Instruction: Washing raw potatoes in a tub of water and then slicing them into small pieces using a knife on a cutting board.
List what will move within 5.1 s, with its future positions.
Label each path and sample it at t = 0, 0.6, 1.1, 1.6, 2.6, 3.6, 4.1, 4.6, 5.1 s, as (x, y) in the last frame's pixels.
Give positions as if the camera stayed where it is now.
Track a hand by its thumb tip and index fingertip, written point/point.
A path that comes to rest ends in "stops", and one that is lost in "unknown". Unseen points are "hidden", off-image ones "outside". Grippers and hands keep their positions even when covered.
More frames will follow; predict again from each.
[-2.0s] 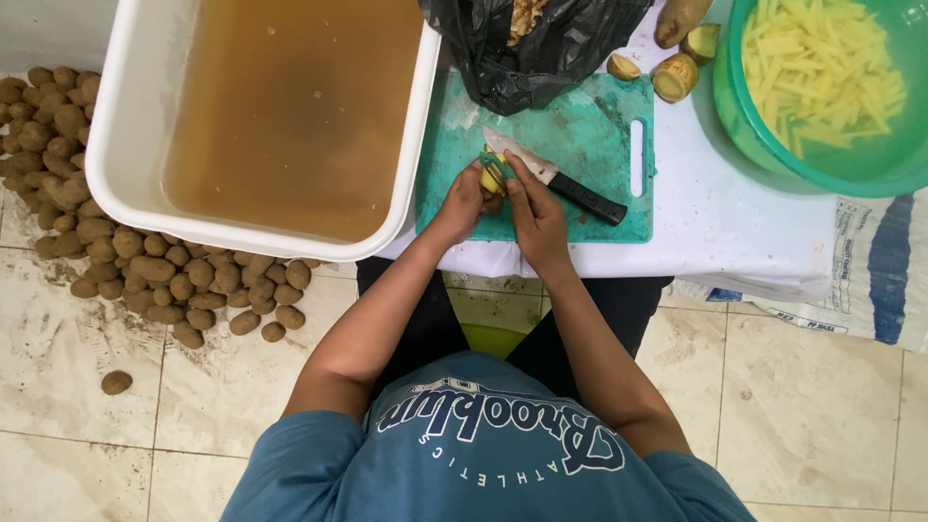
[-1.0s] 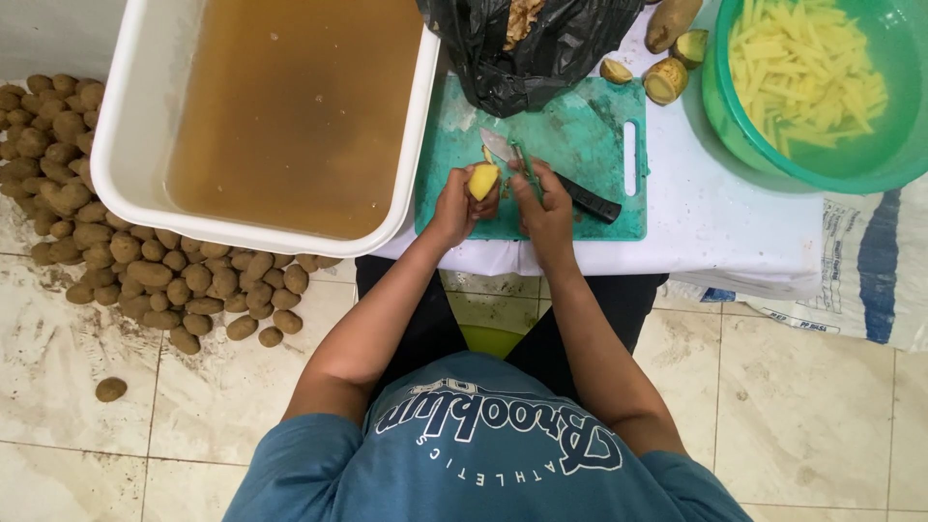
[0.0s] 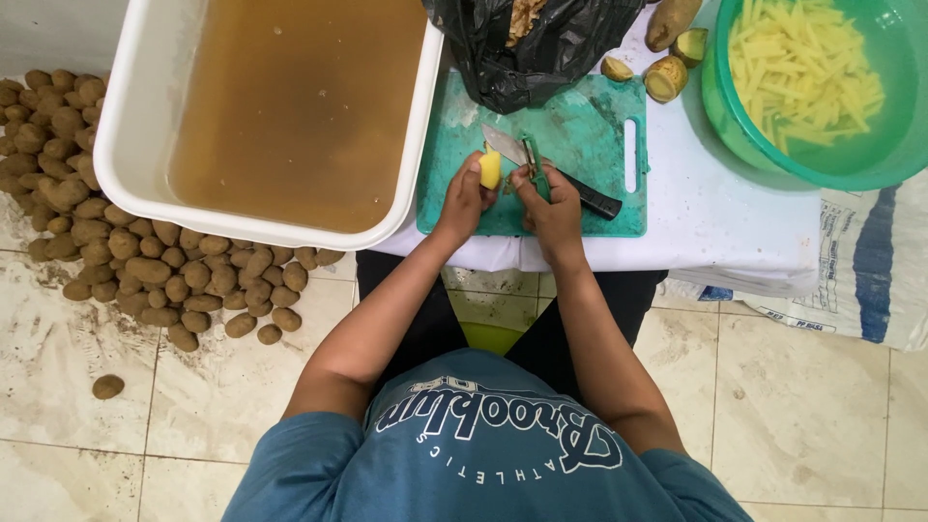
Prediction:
green vegetable peeler: (534, 165) (513, 175) (512, 171) (525, 164) (557, 178) (587, 158) (598, 136) (588, 123) (586, 146)
left hand: (474, 159)/(497, 175) (484, 179)/(466, 174) (510, 170)/(503, 168) (503, 178)/(502, 181) (514, 171)/(526, 151) (487, 176)/(508, 165) (498, 173)/(494, 181) (504, 193)/(503, 177) (518, 176)/(513, 176)
right hand: (518, 175)/(517, 176) (517, 187)/(529, 159) (523, 185)/(525, 176) (539, 187)/(544, 176) (553, 202)/(536, 161) (587, 179)/(596, 154) (603, 145)/(600, 128) (593, 135)/(594, 125) (569, 176)/(580, 157)

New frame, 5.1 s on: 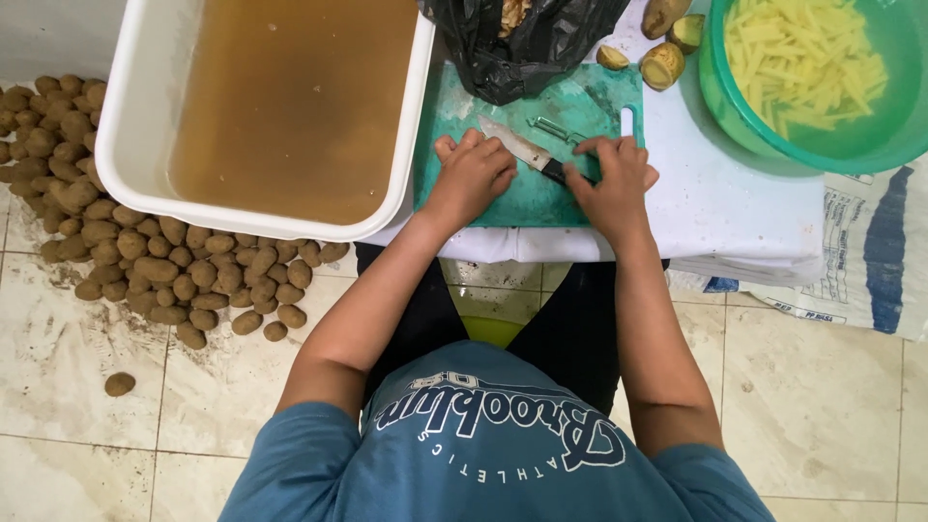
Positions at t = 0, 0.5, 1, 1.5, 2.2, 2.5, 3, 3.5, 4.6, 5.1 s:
black-handled knife: (547, 164) (572, 149) (577, 165) (626, 194) (585, 240) (563, 222) (526, 219) (551, 201) (536, 220) (519, 232)
left hand: (515, 170)/(510, 171) (538, 166)/(528, 168) (551, 166)/(562, 164) (517, 181)/(517, 182) (504, 158)/(509, 150) (493, 154)/(504, 147) (474, 158)/(487, 121) (478, 174)/(501, 145) (479, 192)/(478, 168) (492, 206)/(479, 163)
right hand: (566, 170)/(578, 151) (576, 179)/(595, 162) (578, 196)/(596, 181) (618, 226)/(631, 206) (588, 268)/(585, 255) (567, 248)/(565, 236) (534, 242)/(533, 229) (562, 223)/(561, 214) (547, 239)/(547, 229) (535, 247)/(526, 243)

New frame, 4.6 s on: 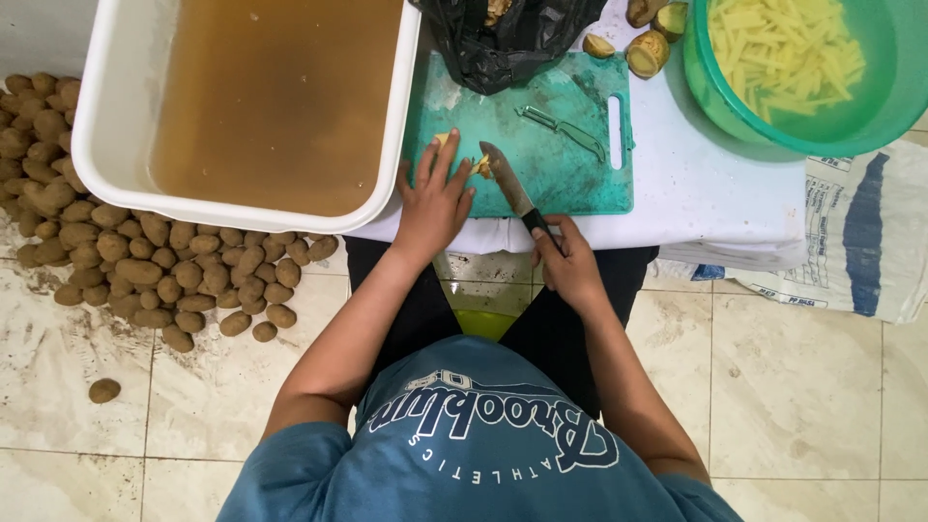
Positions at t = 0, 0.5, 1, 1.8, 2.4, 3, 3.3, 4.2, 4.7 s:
black-handled knife: (528, 213) (510, 225) (620, 53) (540, 63) (567, 69) (568, 69) (590, 94) (578, 132) (590, 92)
potato peel scraps: (483, 167) (484, 173) (494, 122) (515, 11) outside hidden hidden hidden hidden
left hand: (470, 187)/(468, 162) (483, 200)/(469, 157) (491, 212)/(481, 159) (526, 124)/(521, 61) (538, 38)/outside (554, 49)/outside (539, 38)/outside (498, 101)/(530, 64) (493, 65)/(488, 12)
right hand: (540, 233)/(539, 222) (527, 242)/(518, 238) (612, 104)/(623, 74) (565, 90)/(552, 81) (592, 97)/(577, 89) (591, 97)/(579, 88) (612, 121)/(601, 108) (586, 176)/(595, 139) (590, 136)/(602, 104)

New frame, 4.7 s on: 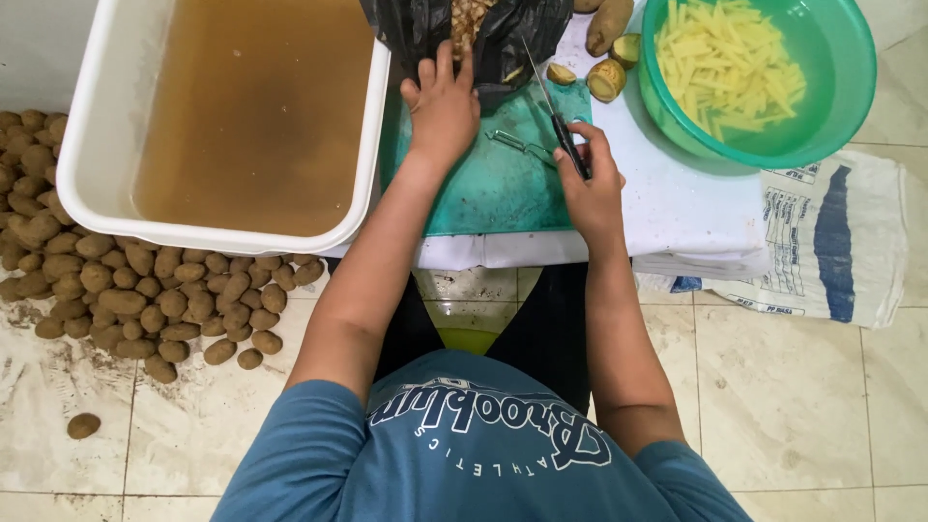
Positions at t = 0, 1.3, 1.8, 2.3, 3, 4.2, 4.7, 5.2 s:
peeled yellow potato piece: (430, 172) (430, 172) (430, 172) (430, 172) (430, 172) (422, 174) (438, 177) (470, 191)
black-handled knife: (555, 117) (533, 192) (533, 192) (533, 192) (533, 192) (515, 195) (520, 183) (527, 190)
left hand: (469, 95)/(462, 48) (565, 127)/(575, 125) (643, 98)/(654, 96) (675, 98)/(671, 105) (635, 116)/(643, 90) (435, 179)/(426, 161) (425, 192)/(429, 164) (461, 197)/(474, 193)
right hand: (560, 158)/(569, 128) (739, 116)/(739, 126) (753, 51)/(749, 33) (702, 117)/(704, 121) (749, 100)/(758, 86) (528, 217)/(544, 201) (534, 196)/(542, 194) (526, 215)/(541, 204)

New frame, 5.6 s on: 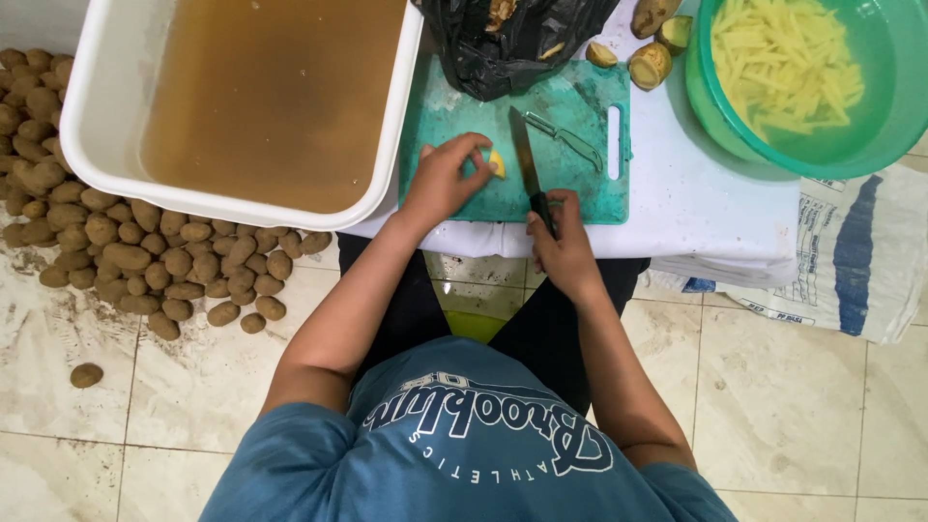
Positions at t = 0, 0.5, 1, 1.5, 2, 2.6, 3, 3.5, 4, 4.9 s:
left hand: (492, 170)/(493, 149) (499, 179)/(497, 162) (503, 178)/(501, 162) (504, 179)/(502, 158) (514, 192)/(494, 150) (506, 185)/(506, 170) (506, 177)/(509, 174) stops
right hand: (536, 216)/(542, 201) (531, 224)/(532, 197) (539, 232)/(545, 199) (530, 235)/(529, 198) (546, 231)/(547, 192) (537, 230)/(539, 192) (534, 235)/(532, 202) stops

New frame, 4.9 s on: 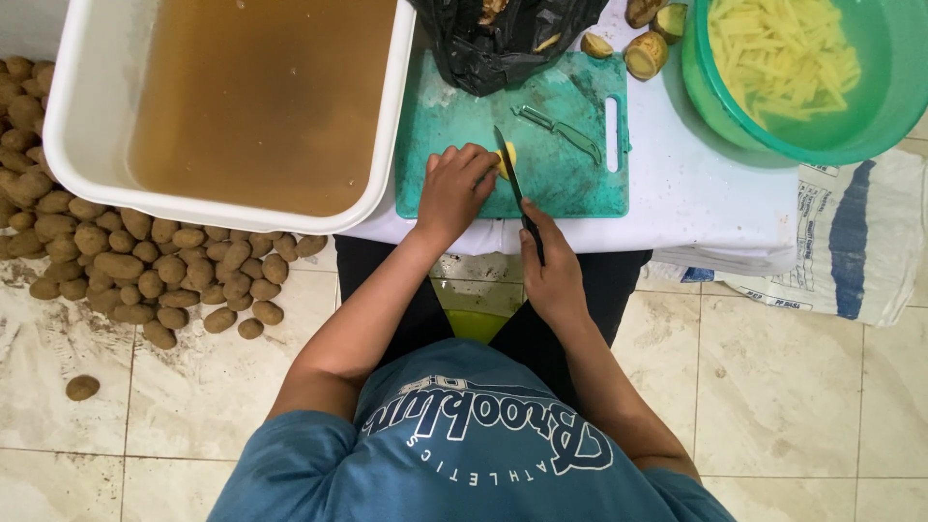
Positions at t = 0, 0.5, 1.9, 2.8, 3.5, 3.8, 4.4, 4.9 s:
peeled yellow potato piece: (500, 162) (501, 163) (499, 163) (499, 162) (493, 161) (481, 152) (479, 162) (486, 159)
black-handled knife: (522, 207) (526, 203) (518, 212) (524, 207) (542, 205) (518, 211) (517, 211) (508, 214)
left hand: (498, 171)/(498, 169) (498, 168)/(497, 169) (498, 167)/(500, 167) (495, 165)/(497, 170) (491, 165)/(496, 162) (481, 158)/(474, 162) (474, 171)/(479, 162) (491, 170)/(485, 169)
right hand: (529, 236)/(526, 205) (532, 233)/(530, 206) (519, 238)/(519, 209) (530, 232)/(528, 202) (547, 227)/(548, 198) (524, 232)/(523, 202) (523, 230)/(520, 199) (510, 240)/(510, 209)

